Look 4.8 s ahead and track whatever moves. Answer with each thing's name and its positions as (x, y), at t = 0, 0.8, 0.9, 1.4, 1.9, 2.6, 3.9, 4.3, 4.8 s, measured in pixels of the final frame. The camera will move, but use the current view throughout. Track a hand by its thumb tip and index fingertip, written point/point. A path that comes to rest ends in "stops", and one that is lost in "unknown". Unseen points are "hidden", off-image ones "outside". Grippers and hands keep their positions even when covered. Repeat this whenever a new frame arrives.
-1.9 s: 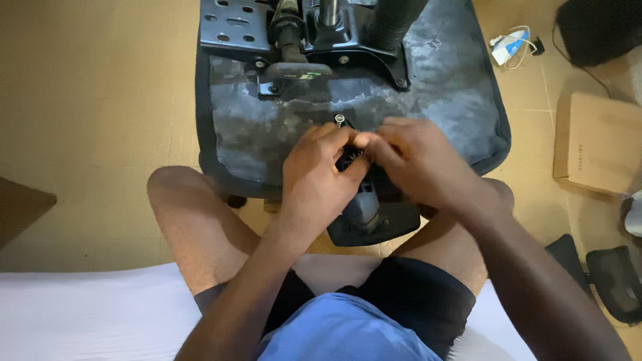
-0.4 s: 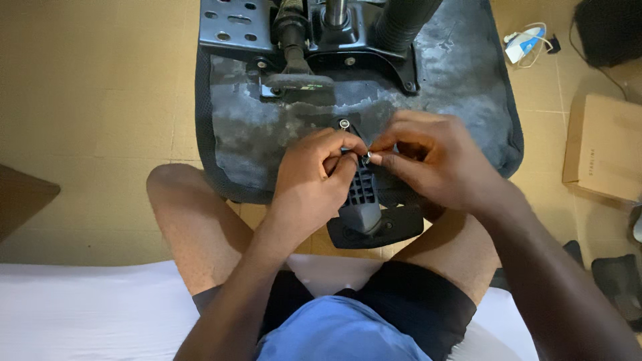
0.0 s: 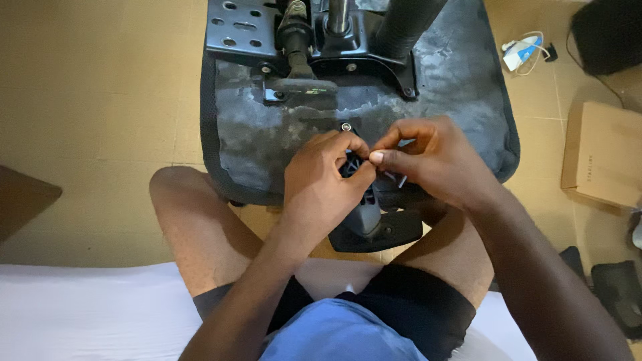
black chair armrest: (366, 218) (366, 212) (368, 214) (364, 217) (346, 217) (358, 214) (360, 216) (371, 213) (354, 213)
silver bolt: hidden hidden hidden (318, 152) (318, 148) (357, 149) (343, 156) (333, 165) (335, 152)
left hand: (373, 163)/(361, 154) (367, 160)/(359, 151) (370, 160)/(360, 148) (323, 158)/(341, 135) (343, 145)/(334, 140) (343, 180)/(314, 123) (345, 172)/(345, 168) (379, 220)/(309, 143) (356, 216)/(312, 170)
right hand: (374, 159)/(377, 159) (365, 160)/(371, 163) (365, 157)/(369, 161) (378, 177)/(378, 166) (354, 177)/(360, 135) (369, 159)/(363, 145) (352, 155)/(340, 140) (342, 162)/(332, 154) (341, 148)/(335, 137)

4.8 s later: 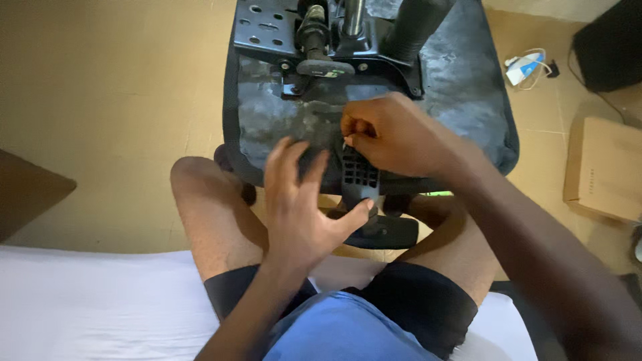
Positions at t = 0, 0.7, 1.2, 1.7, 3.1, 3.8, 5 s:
left hand: (363, 204)/(323, 160) (369, 221)/(350, 218) (370, 221)/(336, 196) (375, 209)/(332, 144) (371, 203)/(337, 152) (371, 203)/(334, 148) (374, 202)/(327, 182)
right hand: (350, 139)/(345, 130) (346, 150)/(343, 142) (340, 152)/(341, 144) (348, 152)/(339, 141) (343, 142)/(341, 140) (369, 109)/(361, 96) (381, 149)/(374, 135)

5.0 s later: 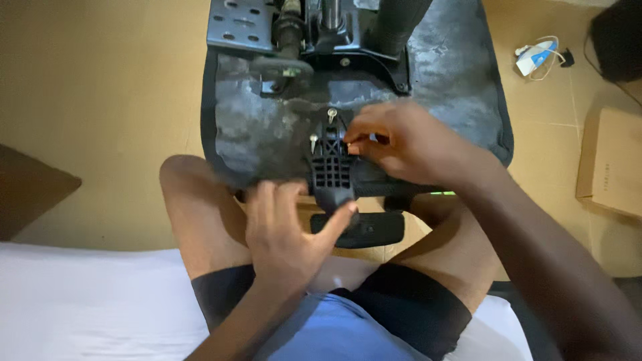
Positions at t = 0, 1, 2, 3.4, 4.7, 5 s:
left hand: (350, 207)/(303, 187) (340, 218)/(342, 209) (345, 213)/(338, 216) (347, 221)/(342, 209) (343, 212)/(339, 205) (346, 213)/(340, 206)
right hand: (357, 153)/(349, 139) (359, 143)/(347, 136) (356, 148)/(349, 144) (354, 158)/(351, 145) (394, 115)/(388, 100) (377, 123)/(366, 117)

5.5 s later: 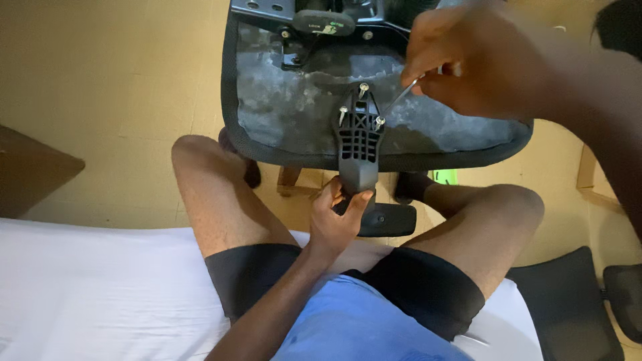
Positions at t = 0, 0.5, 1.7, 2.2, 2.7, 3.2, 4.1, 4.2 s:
silver hex key: (403, 94) (408, 92) hidden (399, 99) (400, 103) (390, 108) (397, 102) (395, 102)

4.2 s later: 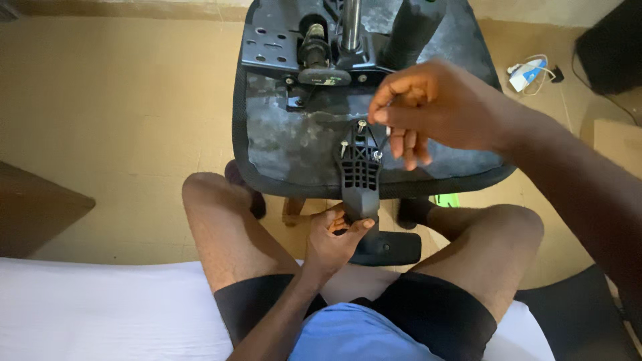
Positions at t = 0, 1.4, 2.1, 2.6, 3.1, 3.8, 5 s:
right hand: (378, 118)/(371, 123) (392, 125)/(382, 121) (382, 133)/(395, 133) (389, 122)/(386, 110) (387, 125)/(395, 126) (396, 136)/(374, 133) (389, 143)/(389, 139)

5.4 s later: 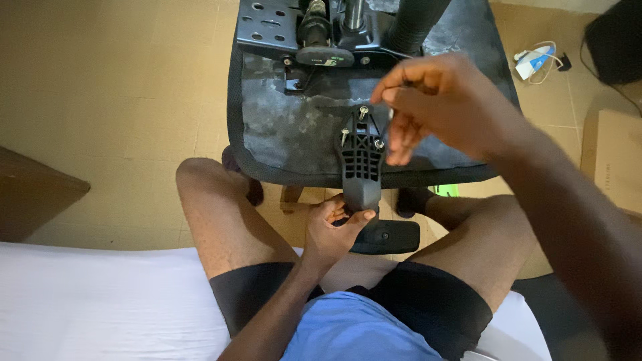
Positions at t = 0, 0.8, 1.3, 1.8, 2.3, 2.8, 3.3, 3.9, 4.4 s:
silver hex key: (388, 118) (389, 129) (387, 138) (390, 128) (391, 129) (397, 125) (398, 90) (381, 93) (376, 94)
left hand: (370, 214)/(365, 205) (369, 214)/(364, 204) (369, 215)/(365, 206) (371, 215)/(365, 203) (368, 217)/(362, 202) (370, 218)/(363, 203) (338, 118)/(343, 99) (347, 116)/(362, 108) (356, 124)/(361, 110)
right hand: (389, 102)/(375, 101) (386, 118)/(393, 103) (388, 133)/(388, 128) (392, 113)/(386, 103) (389, 125)/(369, 124) (400, 99)/(393, 107) (415, 67)/(410, 73) (398, 70)/(393, 79) (391, 74)/(383, 79)

